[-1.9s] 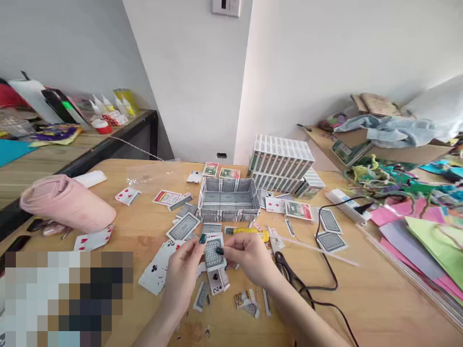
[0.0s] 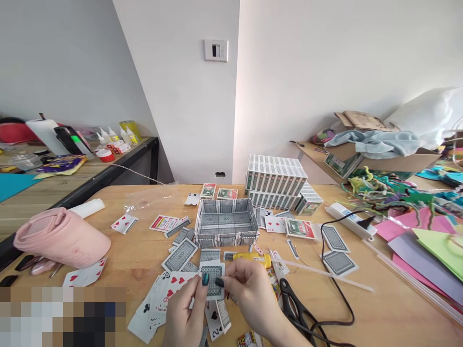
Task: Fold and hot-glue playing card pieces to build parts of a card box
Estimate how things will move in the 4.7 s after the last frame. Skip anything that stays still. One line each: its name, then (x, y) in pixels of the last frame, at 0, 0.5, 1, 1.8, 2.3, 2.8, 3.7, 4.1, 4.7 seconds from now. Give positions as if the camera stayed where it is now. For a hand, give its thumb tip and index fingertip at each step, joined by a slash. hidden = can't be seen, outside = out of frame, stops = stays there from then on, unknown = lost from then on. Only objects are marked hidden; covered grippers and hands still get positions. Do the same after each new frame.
folded blue-backed playing card: (213, 281) (213, 282) (212, 296) (213, 286) (233, 263) (235, 282) hidden hidden hidden
king of clubs playing card: (209, 271) (209, 271) (209, 271) (209, 271) (209, 271) (207, 281) (204, 280) (209, 288) (205, 280)
left hand: (206, 283)/(206, 300) (206, 284)/(202, 308) (204, 284)/(199, 314) (208, 283)/(210, 306) (188, 267)/(195, 282) (205, 290)/(207, 262) (204, 271)/(208, 263) (209, 297)/(218, 256) (208, 282)/(203, 250)
right hand: (222, 282)/(226, 289) (215, 280)/(225, 289) (216, 295)/(223, 299) (220, 285)/(223, 291) (242, 260)/(238, 264) (252, 261)/(254, 281) (223, 289)/(213, 282) (219, 295)/(220, 290) (217, 283)/(228, 287)

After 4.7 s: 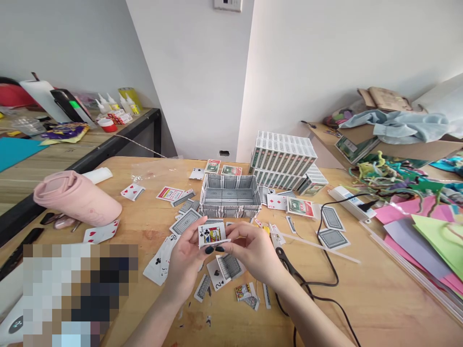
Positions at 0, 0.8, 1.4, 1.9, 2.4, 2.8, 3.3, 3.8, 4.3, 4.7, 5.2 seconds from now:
king of clubs playing card: (212, 236) (215, 242) (219, 239) (219, 245) (219, 247) (218, 249) (218, 249) (217, 250) (212, 254) (210, 255) (213, 247)
left hand: (211, 242)/(206, 218) (216, 241)/(216, 237) (215, 239)/(215, 234) (215, 241)/(217, 240) (216, 239)/(216, 247) (217, 240)/(211, 253) (218, 240)/(215, 251) (217, 240)/(211, 254) (205, 239)/(199, 260) (205, 239)/(198, 261) (207, 237)/(203, 253)
right hand: (220, 244)/(229, 248) (221, 244)/(220, 243) (226, 242)/(222, 244) (224, 245)/(222, 249) (221, 248)/(223, 254) (220, 250)/(223, 256) (219, 250)/(223, 257) (220, 252)/(224, 258) (214, 256)/(216, 262) (212, 257)/(215, 264) (217, 249)/(220, 254)

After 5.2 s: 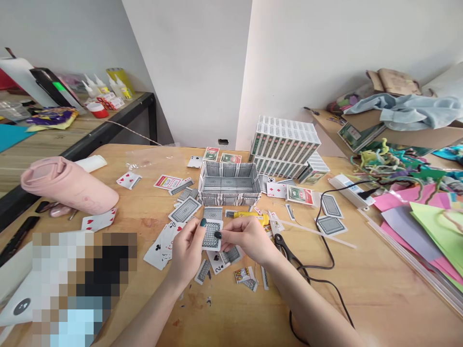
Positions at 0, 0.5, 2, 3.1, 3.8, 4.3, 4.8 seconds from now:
king of clubs playing card: (211, 234) (214, 228) (217, 242) (222, 234) (225, 231) stops
red hearts playing card: hidden hidden hidden (230, 214) (231, 214) (220, 230) (213, 229)
left hand: (205, 225)/(202, 240) (204, 226)/(201, 246) (206, 237)/(215, 241) (209, 228)/(213, 237) (196, 243)/(200, 228) unknown
right hand: (216, 236)/(219, 241) (221, 228)/(223, 236) (233, 243)/(219, 242) (233, 227)/(227, 230) (238, 217)/(230, 215) (224, 223)/(218, 226) (210, 242)/(205, 218)

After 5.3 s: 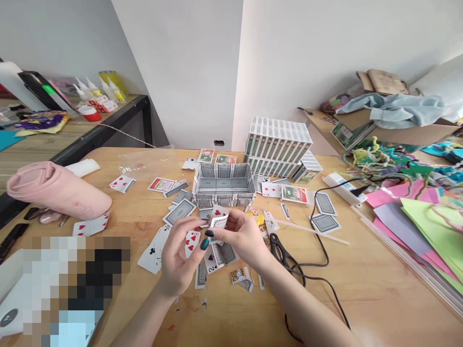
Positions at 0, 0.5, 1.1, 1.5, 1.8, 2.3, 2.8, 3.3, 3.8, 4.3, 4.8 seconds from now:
red hearts playing card: (218, 222) (217, 232) (213, 232) (215, 231) (236, 215) (249, 207) (248, 208) (248, 209) (246, 213) (236, 218) (235, 211)
left hand: (203, 242)/(204, 224) (210, 234)/(213, 221) (206, 228)/(207, 221) (209, 227)/(211, 223) (227, 211)/(231, 208) (241, 201)/(245, 200) (241, 201)/(246, 200) (241, 202)/(247, 199) (245, 208)/(249, 202) (246, 211)/(250, 207) (235, 199)/(236, 198)
right hand: (210, 237)/(212, 217) (208, 241)/(207, 236) (211, 238)/(208, 231) (213, 237)/(213, 231) (235, 216)/(233, 214) (248, 206)/(247, 207) (247, 207)/(248, 207) (247, 208)/(251, 210) (243, 211)/(246, 212) (237, 218)/(230, 216) (241, 206)/(238, 209)

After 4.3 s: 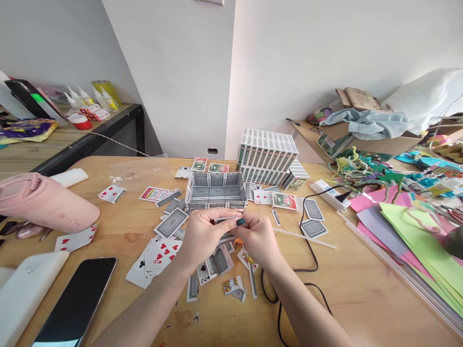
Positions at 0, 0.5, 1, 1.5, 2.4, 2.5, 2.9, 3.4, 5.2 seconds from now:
red hearts playing card: (229, 227) (227, 220) (229, 233) (227, 230) (228, 226) (228, 226) (250, 212) (235, 230) (213, 233)
yellow hot glue gun: (250, 256) (250, 256) (250, 256) (250, 256) (250, 256) (250, 256) (250, 256) (250, 256) (240, 229)
left hand: (238, 220)/(241, 216) (227, 209)/(228, 207) (223, 223)/(226, 231) (218, 221)/(224, 226) (223, 224)/(230, 223) (223, 223)/(230, 225) (202, 220)/(207, 220) (227, 226)/(220, 240) (200, 238)/(203, 248)
right hand: (229, 227)/(222, 225) (232, 215)/(230, 218) (240, 226)/(232, 231) (237, 229)/(229, 232) (241, 222)/(235, 226) (242, 221)/(237, 226) (264, 209)/(259, 211) (243, 219)/(243, 222) (237, 233)/(249, 238)

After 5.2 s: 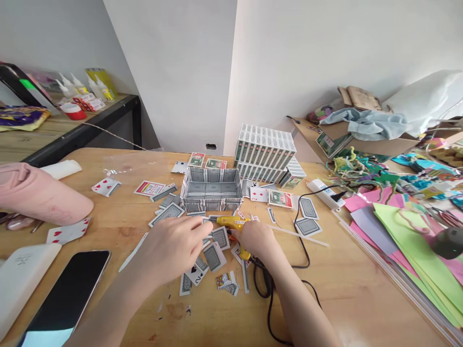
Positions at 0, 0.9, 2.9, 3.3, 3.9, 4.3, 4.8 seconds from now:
red hearts playing card: (207, 229) (204, 226) (195, 224) (195, 224) (195, 224) (195, 224) (197, 229)
yellow hot glue gun: (235, 226) (254, 212) (237, 232) (247, 227) (262, 222) (269, 221) (248, 232)
long translucent glue stick: (295, 234) (298, 220) outside outside (333, 305) (345, 295) (318, 294)
left hand: (193, 234)/(196, 244) (205, 232)/(206, 220) (317, 309)/(325, 296) (309, 307)/(301, 309) (254, 288)/(271, 279) (218, 265)/(219, 242) (197, 222)/(202, 213)
right hand: (232, 230)/(243, 235) (256, 221)/(259, 232) (232, 238)/(234, 243) unknown

